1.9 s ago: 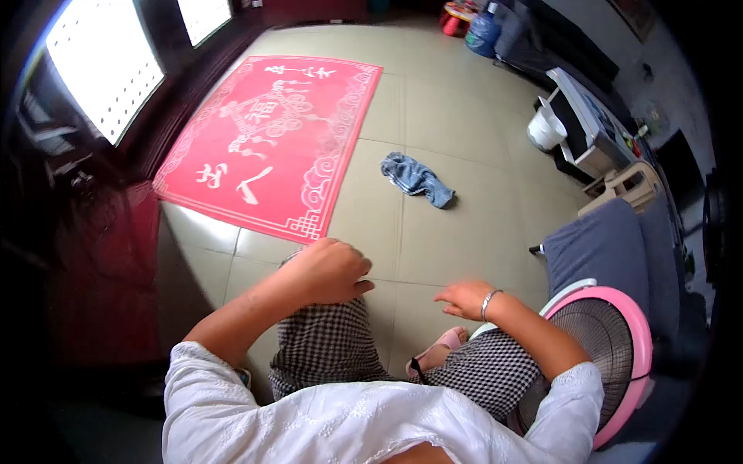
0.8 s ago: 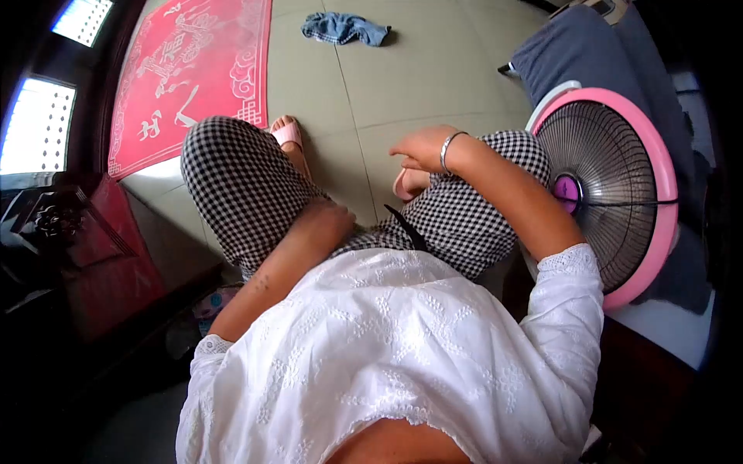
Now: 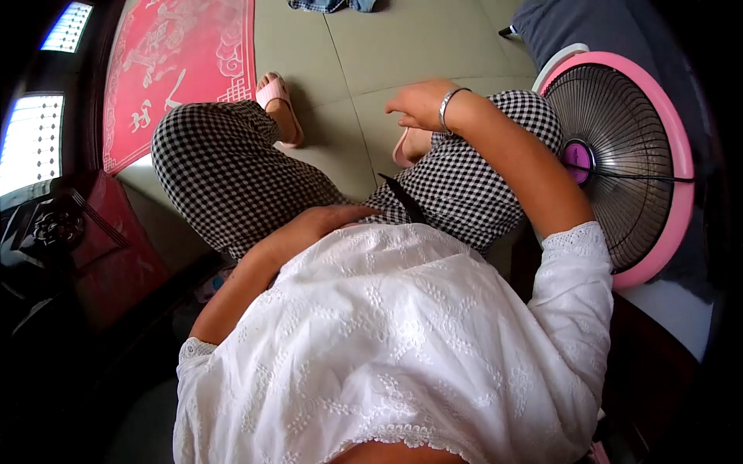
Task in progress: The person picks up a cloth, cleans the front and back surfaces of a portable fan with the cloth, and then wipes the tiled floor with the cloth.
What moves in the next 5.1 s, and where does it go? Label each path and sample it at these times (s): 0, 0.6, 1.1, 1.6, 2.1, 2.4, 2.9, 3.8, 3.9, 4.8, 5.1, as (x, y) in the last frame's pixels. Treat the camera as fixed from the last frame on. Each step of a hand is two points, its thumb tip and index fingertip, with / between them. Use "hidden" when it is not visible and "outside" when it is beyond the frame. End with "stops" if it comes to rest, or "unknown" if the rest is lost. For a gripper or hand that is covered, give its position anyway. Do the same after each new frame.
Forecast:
small beige stool: hidden hidden (333, 201) (333, 193) (317, 143) (319, 93) (350, 117) hidden hidden hidden (308, 100)
left hand: (360, 233)/(372, 208) (332, 218)/(353, 209) (287, 104)/(300, 98) (320, 31)/(331, 34) (318, 34)/(326, 28) (299, 35)/(307, 25) (280, 32)/(278, 26) (282, 17)/(276, 16) (282, 21)/(276, 20) outside outside
right hand: (404, 123)/(393, 111) (375, 169)/(368, 163) (354, 227)/(362, 232) (323, 203)/(339, 232) (336, 164)/(338, 174) (324, 125)/(327, 128) (307, 110)/(313, 107) outside outside outside outside

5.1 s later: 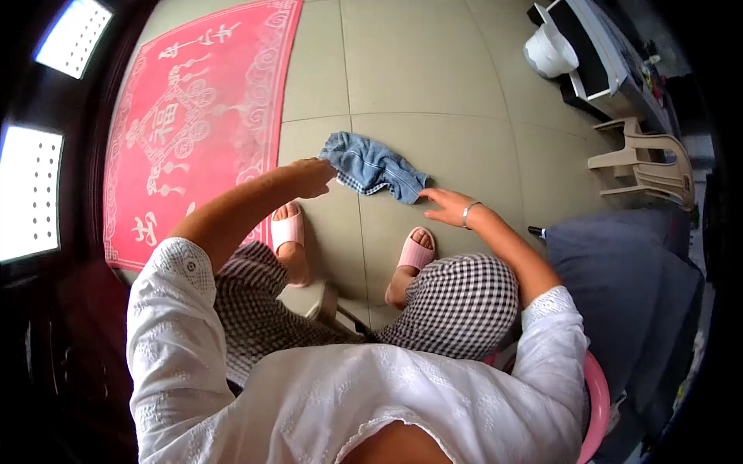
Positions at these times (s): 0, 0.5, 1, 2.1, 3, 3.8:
blue cloth with checkered trim: (373, 166) (373, 162) (384, 113) (459, 173) (493, 175) (386, 133)
left hand: (325, 195)/(334, 176) (349, 190)/(368, 171) (365, 119)/(378, 111) (434, 196)/(450, 189) (475, 199)/(481, 196) (355, 152)/(369, 146)
right hand: (427, 216)/(420, 194) (400, 203)/(389, 175) (406, 122)/(396, 111) (479, 187)/(481, 172) (500, 177)/(514, 165) (388, 120)/(387, 107)

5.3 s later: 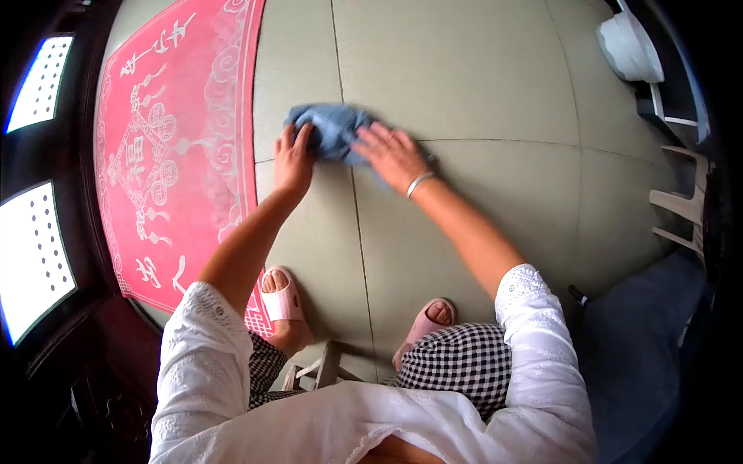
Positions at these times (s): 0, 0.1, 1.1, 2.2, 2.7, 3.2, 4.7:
blue cloth with checkered trim: (340, 132) (357, 112) (398, 131) (395, 245) (393, 163) (449, 175) (411, 233)
left hand: (306, 152)/(309, 123) (324, 134)/(329, 106) (354, 153)/(371, 134) (359, 262)/(386, 251) (357, 193)/(380, 170) (415, 193)/(439, 182) (325, 424)/(353, 408)
right hand: (376, 157)/(355, 143) (396, 137)/(376, 122) (433, 146)/(413, 134) (420, 269)/(409, 259) (412, 189)/(401, 175) (471, 195)/(461, 182) (495, 409)/(495, 391)

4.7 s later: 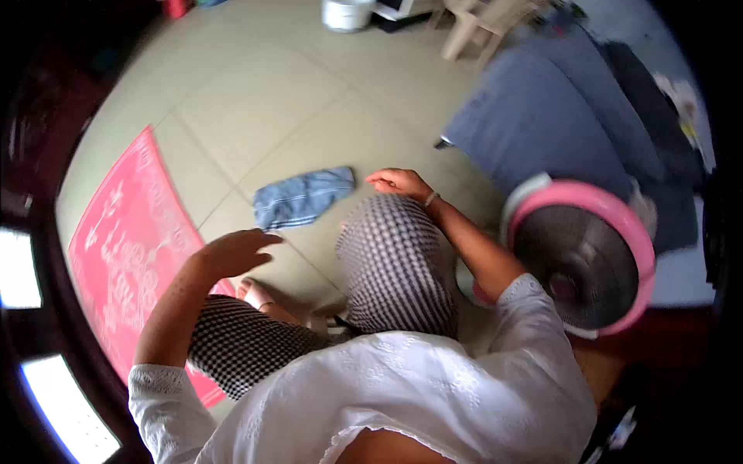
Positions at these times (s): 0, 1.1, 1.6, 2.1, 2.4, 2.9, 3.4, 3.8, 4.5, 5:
blue cloth with checkered trim: (302, 197) (302, 197) (302, 197) (302, 197) (302, 197) (302, 197) (302, 197) (295, 200) (364, 190) (314, 183)
pink portable fan with black grille: (577, 258) (547, 285) (490, 213) (245, 157) (195, 185) (173, 203) (163, 183) (149, 196) (166, 186) (167, 185)
left hand: (270, 259)/(281, 239) (236, 252)/(242, 236) (235, 250)/(240, 233) (213, 228)/(149, 186) (164, 228)/(116, 221) (125, 254)/(118, 250) (106, 263)/(103, 259) (88, 268)/(90, 264) (104, 257)/(110, 264) (111, 270)/(117, 269)
right hand: (375, 183)/(368, 180) (609, 216)/(615, 229) (580, 88)/(587, 110) (207, 13)/(249, 14) (121, 134)/(154, 122) (101, 214)/(102, 203) (289, 144)/(286, 140) (321, 203)/(310, 186) (373, 178)/(372, 180) (331, 133)/(329, 146)

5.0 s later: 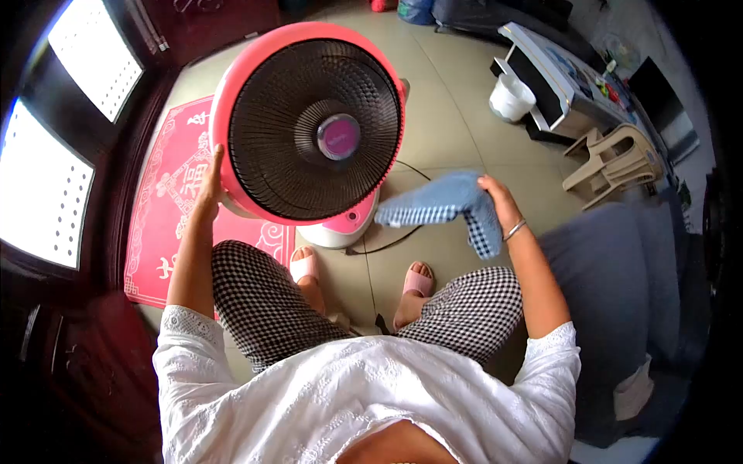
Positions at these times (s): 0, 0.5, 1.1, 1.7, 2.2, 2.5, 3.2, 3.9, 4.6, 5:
blue cloth with checkered trim: (449, 206) (411, 183) (368, 153) (390, 169) (399, 174) (424, 173) (451, 100) (322, 140) (342, 117) (284, 176)
pink portable fan with black grille: (311, 125) (322, 133) (307, 126) (309, 118) (302, 125) (313, 138) (336, 148) (338, 147) (333, 150) (332, 149)
left hand: (219, 146)/(218, 153) (256, 157)/(257, 162) (239, 124)/(247, 130) (252, 131)/(259, 135) (250, 131)/(256, 135) (239, 133)/(257, 140) (242, 142)/(253, 152) stops
right hand: (481, 177)/(473, 187) (437, 142)/(433, 147) (389, 159)/(386, 158) (396, 162)/(386, 162) (396, 152)/(389, 152) (426, 152)/(423, 150) (440, 97)/(444, 75) (309, 190)/(303, 186) (369, 144)/(361, 112) (328, 184)/(302, 159)

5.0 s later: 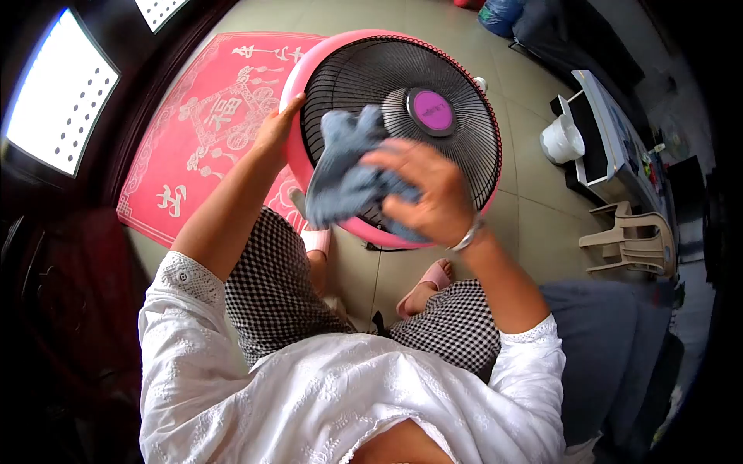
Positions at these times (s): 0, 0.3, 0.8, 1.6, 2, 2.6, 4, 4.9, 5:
blue cloth with checkered trim: (358, 172) (444, 131) (437, 135) (434, 135) (435, 138) (431, 137) stops
left hand: (300, 94)/(306, 104) (299, 97)/(285, 86) (352, 153)/(349, 145) (339, 131)/(335, 128) (245, 99)/(250, 109) (338, 152)/(338, 143) (343, 155)/(343, 149) (338, 155)/(337, 149) (329, 143)/(326, 137)
right hand: (397, 191)/(380, 154) (453, 136)/(457, 111) (447, 139)/(452, 113) (444, 142)/(448, 115) (445, 144)/(449, 118) (440, 143)/(444, 116) (435, 144)/(442, 116) stops

